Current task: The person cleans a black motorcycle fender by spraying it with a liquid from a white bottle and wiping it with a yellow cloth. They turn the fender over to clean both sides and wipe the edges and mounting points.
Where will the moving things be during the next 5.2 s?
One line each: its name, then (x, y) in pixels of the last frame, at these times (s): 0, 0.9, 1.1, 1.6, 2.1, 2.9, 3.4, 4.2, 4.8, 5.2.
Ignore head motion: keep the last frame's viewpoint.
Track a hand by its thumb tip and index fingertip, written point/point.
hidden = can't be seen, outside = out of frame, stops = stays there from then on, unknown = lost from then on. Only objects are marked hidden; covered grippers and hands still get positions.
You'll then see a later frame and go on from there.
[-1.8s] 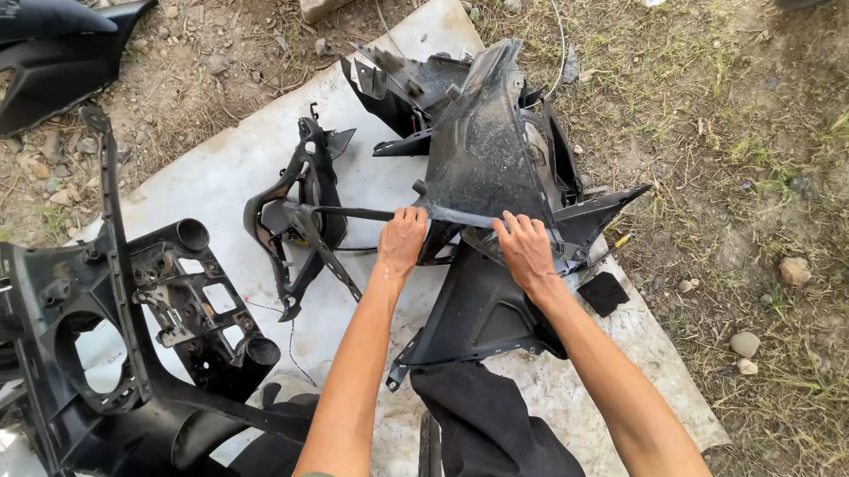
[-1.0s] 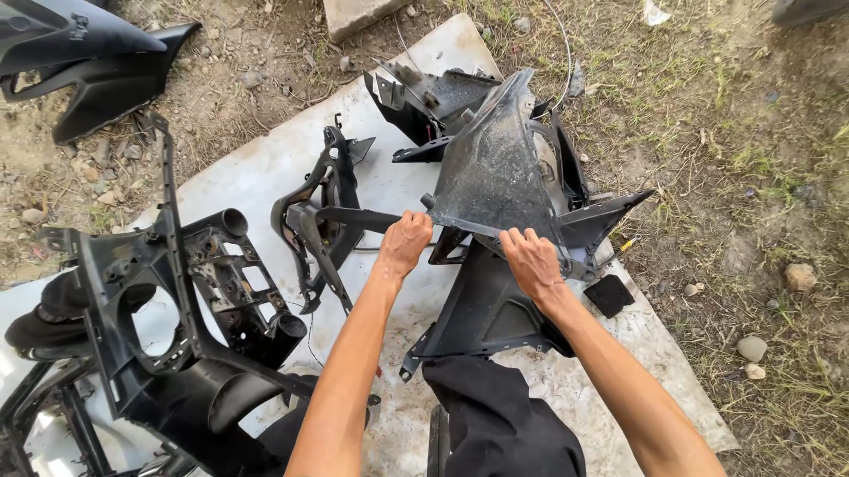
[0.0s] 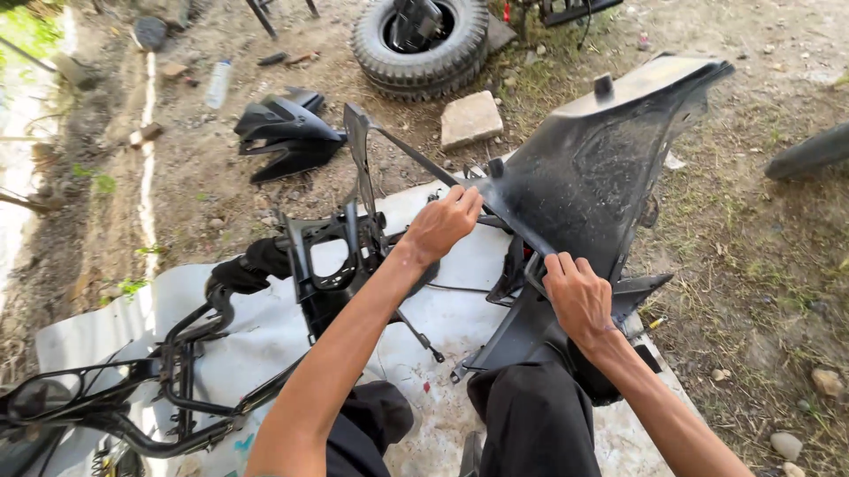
black motorcycle fender panel with long thin arm: (584, 183) (388, 192) (383, 207) (394, 221) (394, 222) (395, 225) (394, 222) (424, 185) (409, 193) (409, 172)
black plastic center cover with round opening: (338, 281) (338, 281) (338, 281) (338, 281) (338, 281) (338, 281) (338, 281) (338, 281) (348, 282) (311, 290)
left hand: (460, 214)/(469, 201) (301, 266)/(306, 247) (308, 280)/(311, 262) (324, 287)/(328, 270) (326, 307)/(303, 290) (333, 274)/(325, 251) (319, 270)/(324, 260) (315, 294)/(285, 277) (321, 300)/(312, 293) (284, 318)/(270, 309)
right hand: (549, 274)/(554, 270) (414, 278)/(415, 279) (410, 292)/(408, 289) (414, 304)/(415, 299) (415, 302)/(414, 296) (413, 301)/(415, 297) (438, 246)/(468, 216) (460, 220)/(460, 217) (443, 225)/(456, 238) (446, 210)/(463, 205)

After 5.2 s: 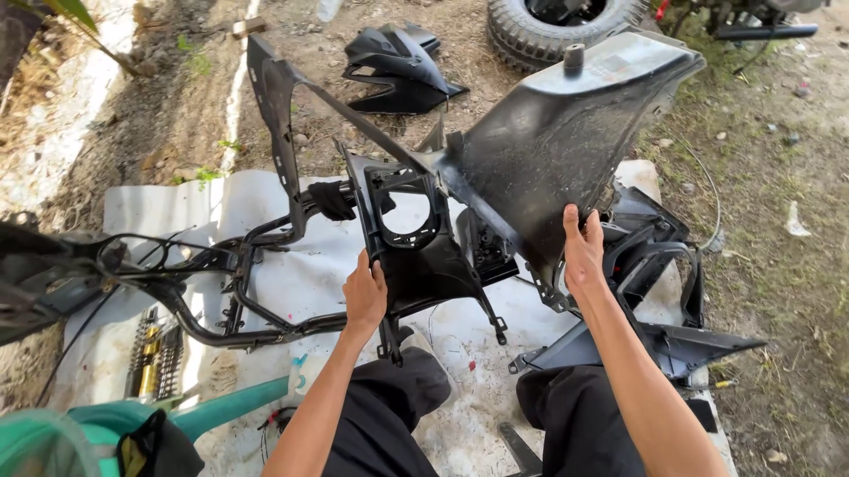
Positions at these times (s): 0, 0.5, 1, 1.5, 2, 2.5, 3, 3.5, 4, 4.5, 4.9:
black motorcycle fender panel with long thin arm: (544, 159) (450, 146) (390, 159) (412, 148) (365, 167) (365, 180) (371, 181) (377, 179) (412, 170) (523, 203) (555, 202)
black plastic center cover with round opening: (414, 245) (320, 263) (266, 284) (265, 281) (252, 288) (257, 282) (246, 265) (275, 228) stops
left hand: (378, 263)/(366, 250) (283, 283)/(272, 273) (222, 302)/(212, 291) (219, 297)/(212, 286) (212, 304)/(204, 295) (227, 304)/(205, 292) (259, 297)/(229, 279) (268, 298)/(243, 284) (292, 248)/(290, 236) (432, 234)/(408, 214) (463, 228)/(441, 192)
right hand: (572, 210)/(585, 210) (479, 189)/(479, 176) (426, 198)/(427, 194) (441, 190)/(460, 186) (399, 200)/(399, 198) (401, 210)/(402, 212) (406, 212)/(407, 215) (413, 212)/(414, 215) (448, 208)/(451, 209) (558, 243)/(559, 249) (569, 253)/(573, 265)

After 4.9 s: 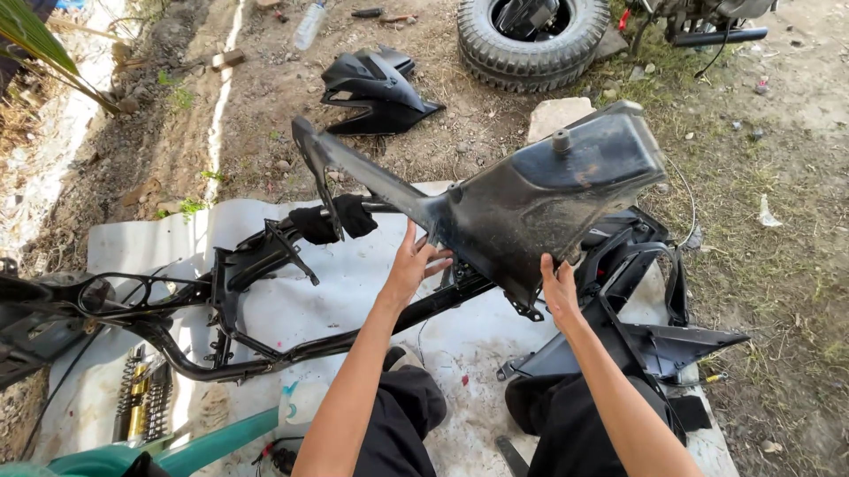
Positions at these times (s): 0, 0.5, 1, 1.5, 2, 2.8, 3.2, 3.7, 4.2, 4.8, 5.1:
black motorcycle fender panel with long thin arm: (524, 212) (503, 229) (485, 245) (544, 227) (545, 211) (518, 217) (502, 249) (485, 251) (485, 246) (460, 233) (451, 236)
left hand: (434, 246)/(410, 212) (432, 295)/(415, 268) (427, 310)/(417, 303) (451, 256)/(452, 233) (454, 236)/(455, 220) (428, 254)/(425, 240) (425, 277)/(419, 272) (420, 288)/(418, 287) (414, 284)/(417, 278) (386, 266)/(393, 264) (386, 278)/(394, 279)
right hand: (545, 259)/(550, 270) (539, 267)/(554, 265) (534, 281)/(543, 282) (548, 286)/(557, 287) (566, 265)/(575, 284) (547, 270)/(547, 258) (529, 297)/(526, 299) (519, 305)/(520, 307) (519, 299)/(519, 293) (496, 281)/(508, 274) (494, 280)/(509, 273)

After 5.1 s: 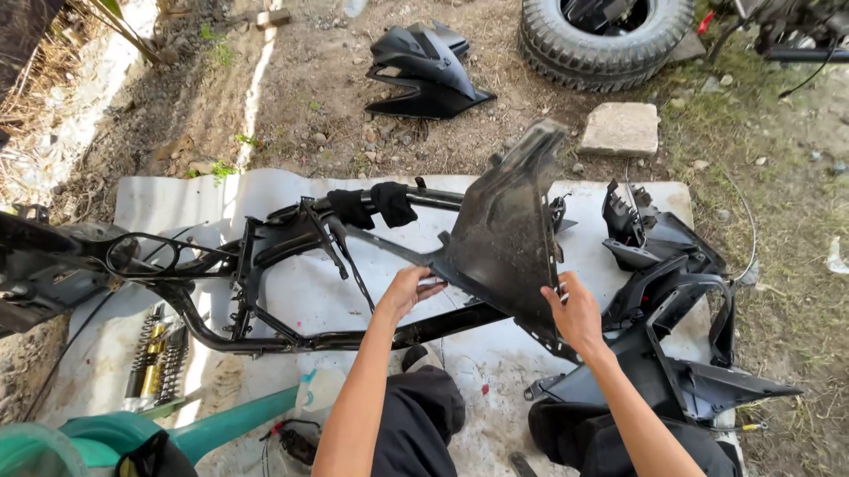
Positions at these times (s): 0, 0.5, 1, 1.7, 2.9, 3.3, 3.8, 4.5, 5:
black motorcycle fender panel with long thin arm: (501, 236) (537, 212) (494, 222) (499, 248) (612, 217) (584, 188) (556, 250) (524, 270) (505, 262)
left hand: (426, 268)/(434, 271) (447, 223)/(452, 219) (411, 245)/(419, 248) (419, 272)/(427, 279) (514, 244)/(508, 227) (495, 233)/(488, 218) (467, 278)/(466, 275) (450, 216)/(453, 237) (439, 218)/(434, 228)
right hand: (543, 289)/(560, 284) (550, 282)/(565, 286) (524, 280)/(541, 279) (534, 298)/(551, 292) (619, 281)/(623, 273) (621, 248)/(624, 253) (588, 310)/(588, 321) (537, 319)/(537, 313) (524, 307)/(523, 306)

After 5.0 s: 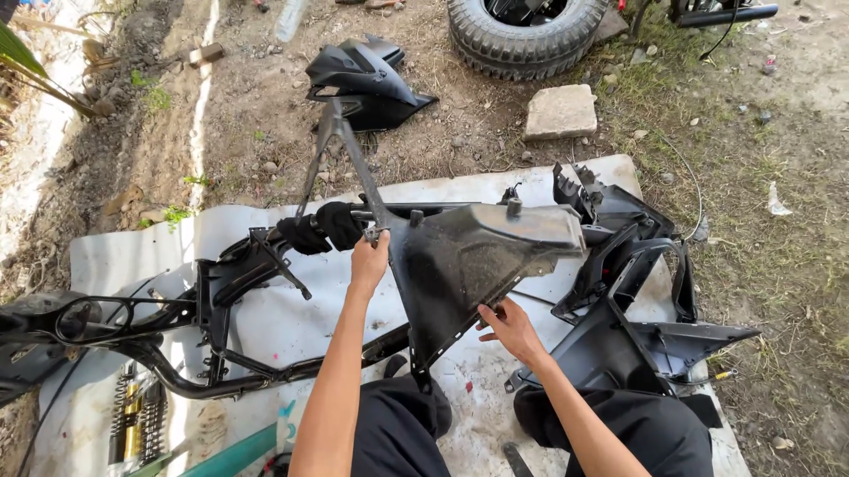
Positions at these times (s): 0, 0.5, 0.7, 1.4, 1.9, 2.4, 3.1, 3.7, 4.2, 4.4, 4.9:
black motorcycle fender panel with long thin arm: (458, 265) (452, 263) (447, 261) (440, 266) (436, 264) (406, 263) stops
white spray bottle with teal nozzle: (289, 419) (289, 419) (289, 419) (289, 419) (289, 419) (289, 419) (289, 419) (289, 419) (276, 419) (281, 423) (265, 458)
left hand: (386, 232)/(384, 242) (388, 260)/(384, 250) (393, 272)/(386, 255) (382, 264)/(374, 247) (384, 282)/(366, 274) (391, 322)/(365, 293) (341, 415)/(335, 398) (237, 460)/(214, 440) (275, 433)/(259, 415) (268, 428)/(268, 422) (251, 457)/(244, 455)
right hand: (481, 307)/(481, 306) (479, 302)/(480, 306) (474, 301)/(483, 288) (456, 306)/(463, 297) (466, 309)/(472, 305) (470, 315)/(483, 284) (430, 386)/(425, 382) (295, 419)/(285, 394) (262, 422)/(256, 401) (262, 424)/(260, 408) (266, 433)/(260, 414)

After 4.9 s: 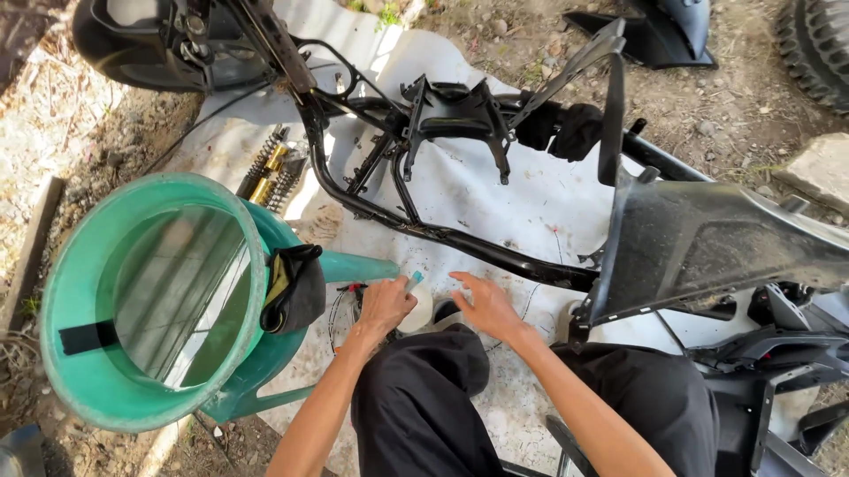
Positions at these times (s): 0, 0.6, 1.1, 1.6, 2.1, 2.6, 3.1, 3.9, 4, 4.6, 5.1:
white spray bottle with teal nozzle: (415, 305) (492, 313) (632, 403) (641, 372) (631, 368) (624, 370) (593, 375) (590, 393) (576, 393) (599, 363) (606, 353)
left hand: (411, 297)/(403, 290) (540, 333)/(509, 326) (770, 411)/(729, 382) (667, 438)/(663, 341) (667, 435)/(665, 342) (654, 433)/(651, 337) (624, 433)/(607, 340) (620, 449)/(609, 356) (604, 446)/(589, 353) (629, 417)/(613, 337) (636, 404)/(613, 316)
right hand: (453, 293)/(452, 272) (471, 331)/(498, 285) (666, 376)/(698, 351) (707, 361)/(720, 338) (680, 334)/(690, 319) (677, 339)/(683, 324) (633, 336)/(638, 334) (627, 346)/(632, 343) (608, 347)/(612, 341) (631, 329)/(641, 313) (642, 317)/(647, 297)

